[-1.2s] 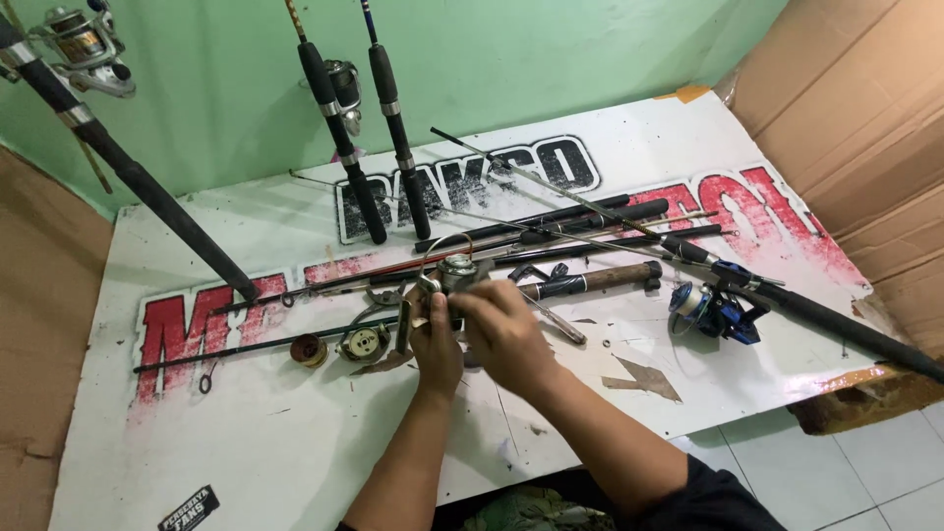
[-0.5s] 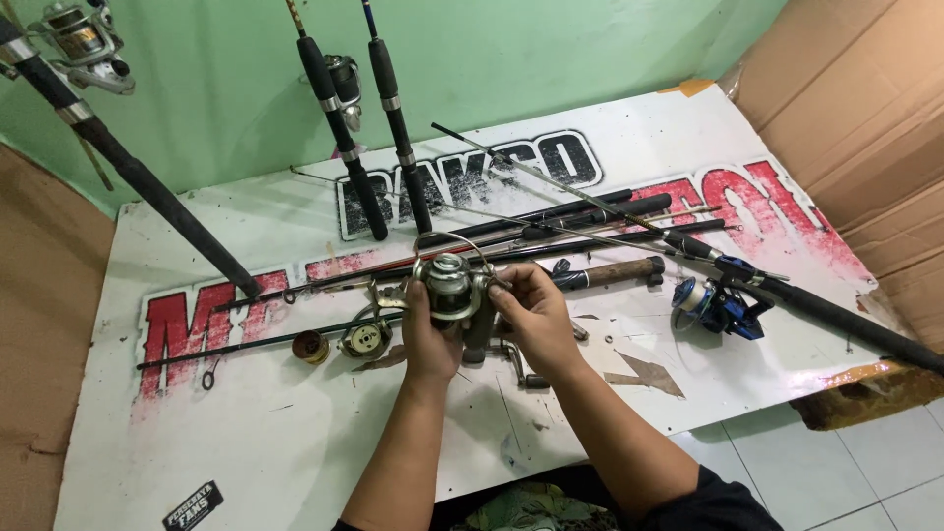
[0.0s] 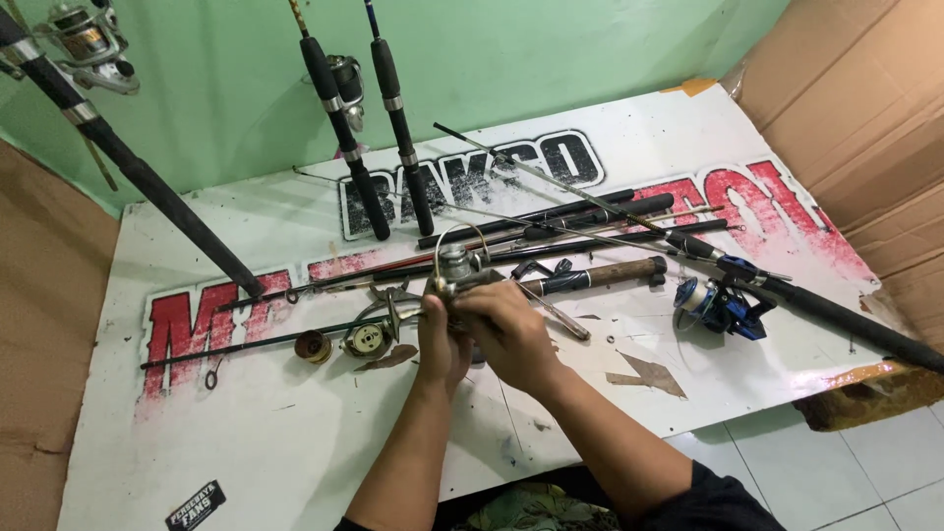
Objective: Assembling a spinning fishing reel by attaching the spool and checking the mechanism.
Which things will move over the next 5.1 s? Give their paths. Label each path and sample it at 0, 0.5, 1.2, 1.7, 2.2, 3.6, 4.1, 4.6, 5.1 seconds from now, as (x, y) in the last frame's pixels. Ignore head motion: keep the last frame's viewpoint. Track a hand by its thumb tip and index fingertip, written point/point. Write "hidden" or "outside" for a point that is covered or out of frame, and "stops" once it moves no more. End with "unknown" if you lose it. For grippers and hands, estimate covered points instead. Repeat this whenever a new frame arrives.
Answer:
left hand: (432, 300)/(448, 272) (429, 294)/(439, 269) (421, 299)/(451, 278) (425, 300)/(448, 278) (428, 296)/(435, 265) (434, 294)/(440, 261) (422, 298)/(430, 268) (415, 299)/(435, 272) (407, 298)/(440, 270)
right hand: (467, 312)/(455, 304) (464, 310)/(451, 300) (480, 294)/(469, 289) (468, 310)/(457, 303) (466, 311)/(453, 304) (471, 306)/(460, 302) (470, 310)/(456, 305) (466, 309)/(455, 308) (459, 316)/(447, 312)

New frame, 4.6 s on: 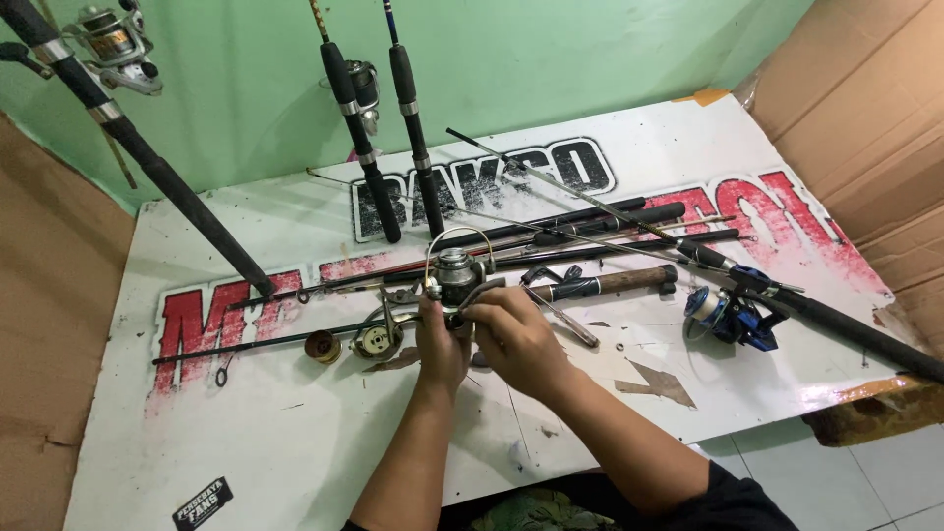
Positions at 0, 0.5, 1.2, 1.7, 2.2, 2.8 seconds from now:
left hand: (424, 304)/(445, 278) (417, 302)/(450, 276) (432, 293)/(458, 276) (439, 289)/(458, 277) (435, 300)/(444, 278) (435, 304)/(451, 265)
right hand: (476, 315)/(465, 313) (469, 321)/(457, 317) (484, 298)/(472, 290) (478, 304)/(469, 298) (470, 313)/(453, 306) (483, 297)/(475, 283)

